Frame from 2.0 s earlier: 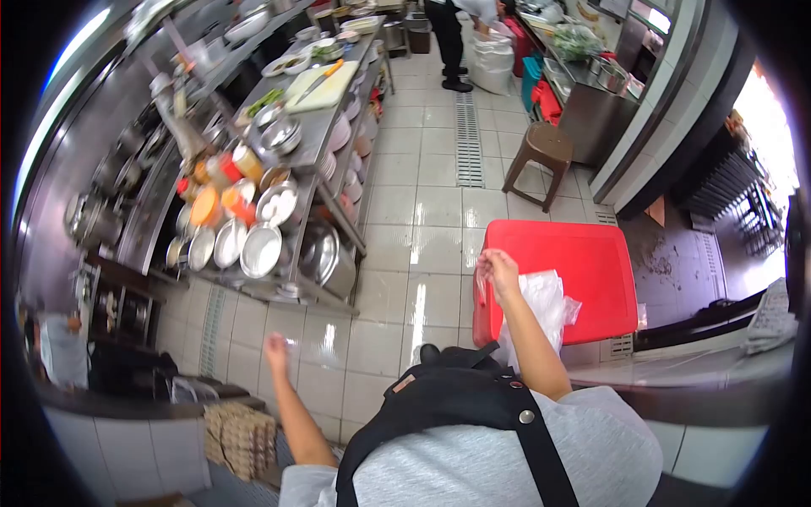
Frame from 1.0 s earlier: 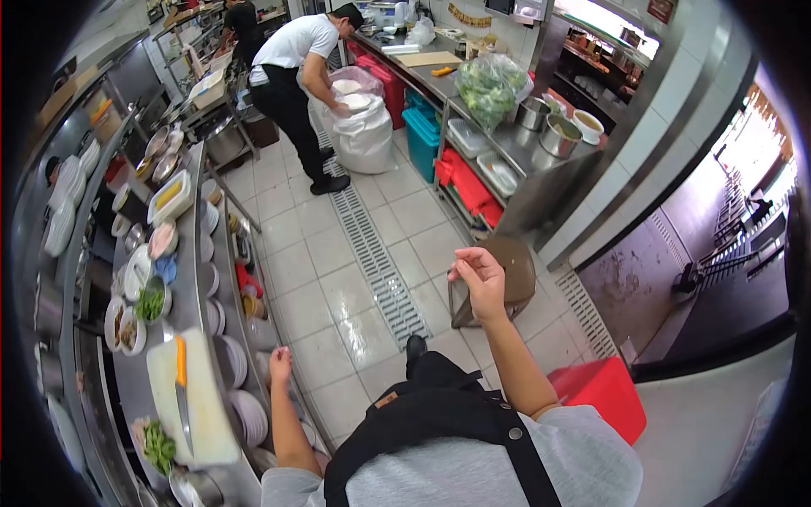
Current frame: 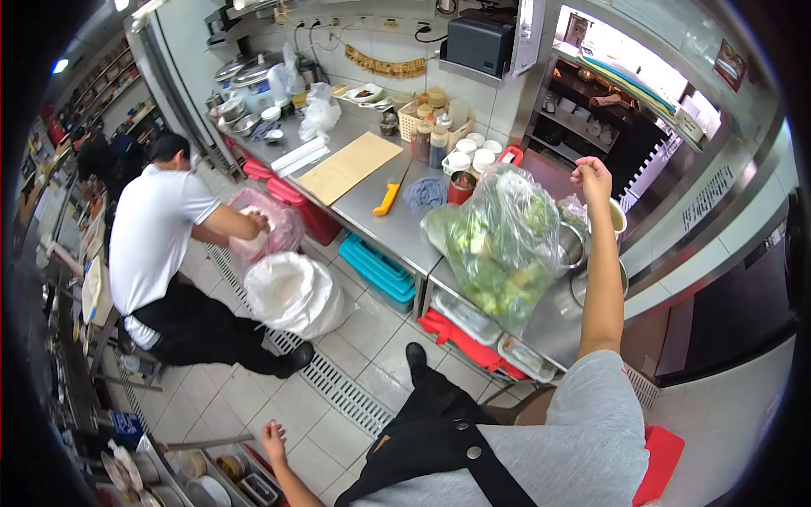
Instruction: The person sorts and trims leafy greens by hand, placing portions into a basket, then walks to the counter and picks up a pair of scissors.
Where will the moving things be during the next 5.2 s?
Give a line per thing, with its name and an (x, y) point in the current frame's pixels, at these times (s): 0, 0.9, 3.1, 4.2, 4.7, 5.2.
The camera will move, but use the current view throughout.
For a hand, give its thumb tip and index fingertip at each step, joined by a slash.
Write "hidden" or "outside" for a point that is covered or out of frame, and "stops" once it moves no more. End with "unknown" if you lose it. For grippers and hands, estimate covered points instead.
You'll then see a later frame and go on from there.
left hand: (272, 424)/(275, 424) (313, 410)/(316, 418) (297, 294)/(297, 298) unknown
right hand: (582, 165)/(577, 163) (497, 162)/(507, 175) (461, 49)/(472, 22) unknown

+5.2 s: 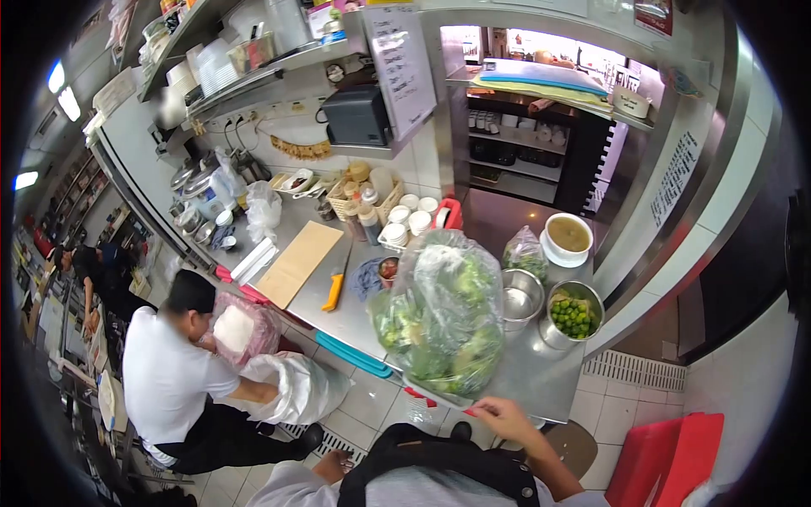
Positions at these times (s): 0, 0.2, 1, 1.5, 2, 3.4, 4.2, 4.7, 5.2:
left hand: (349, 461)/(352, 457) (366, 424)/(364, 428) (414, 451)/(410, 448) (486, 489)/(475, 488) (664, 427)/(659, 424) (689, 209)/(686, 215) (699, 309)/(698, 317) (638, 223)/(641, 233) (581, 169)/(574, 187)
right hand: (475, 412)/(473, 411) (481, 410)/(480, 409) outside outside outside (694, 286)/(693, 287) (668, 223)/(669, 225) (660, 219)/(659, 222) (605, 183)/(606, 185)

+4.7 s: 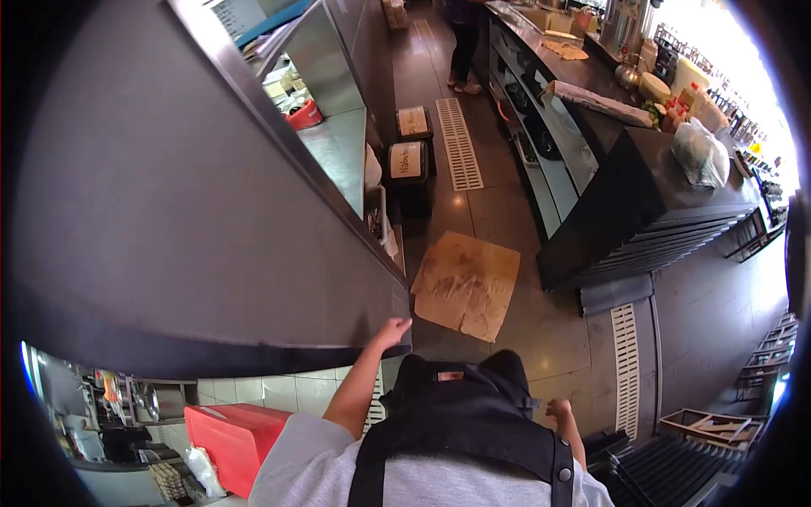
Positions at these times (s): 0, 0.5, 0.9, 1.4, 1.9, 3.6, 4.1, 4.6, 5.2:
left hand: (412, 319)/(405, 331) (385, 158)/(365, 169) (485, 78)/(480, 75) (429, 56)/(442, 66) (442, 76)/(436, 82) outside/(400, 0) (392, 9)/(390, 12) (394, 4)/(393, 5) outside
right hand: (542, 413)/(540, 414) (567, 280)/(566, 285) (512, 168)/(513, 173) (437, 58)/(435, 59) (435, 27)/(434, 30) (427, 24)/(428, 25) (434, 0)/(434, 2) outside outside

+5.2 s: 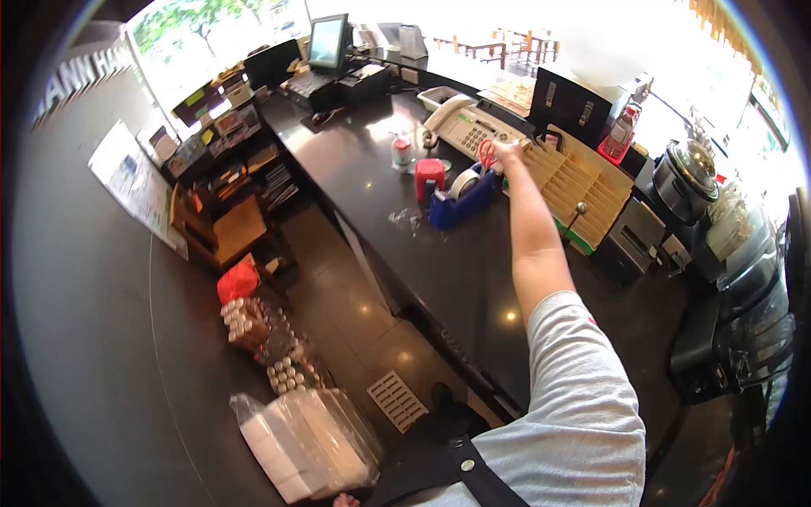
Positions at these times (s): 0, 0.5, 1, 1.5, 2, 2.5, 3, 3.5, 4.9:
red-handled scissors: (487, 156) (557, 216) outside hidden hidden hidden hidden hidden hidden
left hand: (344, 488)/(346, 488) (337, 411)/(336, 413) outside unknown
right hand: (489, 142)/(507, 144) (563, 222)/(560, 216) outside unknown

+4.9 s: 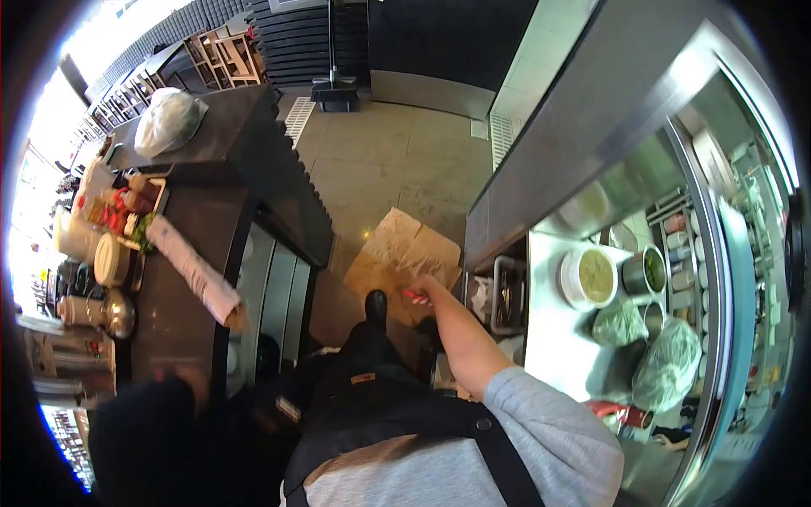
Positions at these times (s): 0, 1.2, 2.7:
red-handled scissors: (414, 297) (526, 110) (679, 214)
translucent white plastic bag: hidden (615, 68) (647, 113)
left hand: (315, 411)/(318, 415) (477, 71)/(472, 78) (640, 133)/(637, 135)
right hand: (403, 295)/(409, 299) (526, 105)/(522, 113) (681, 212)/(676, 215)

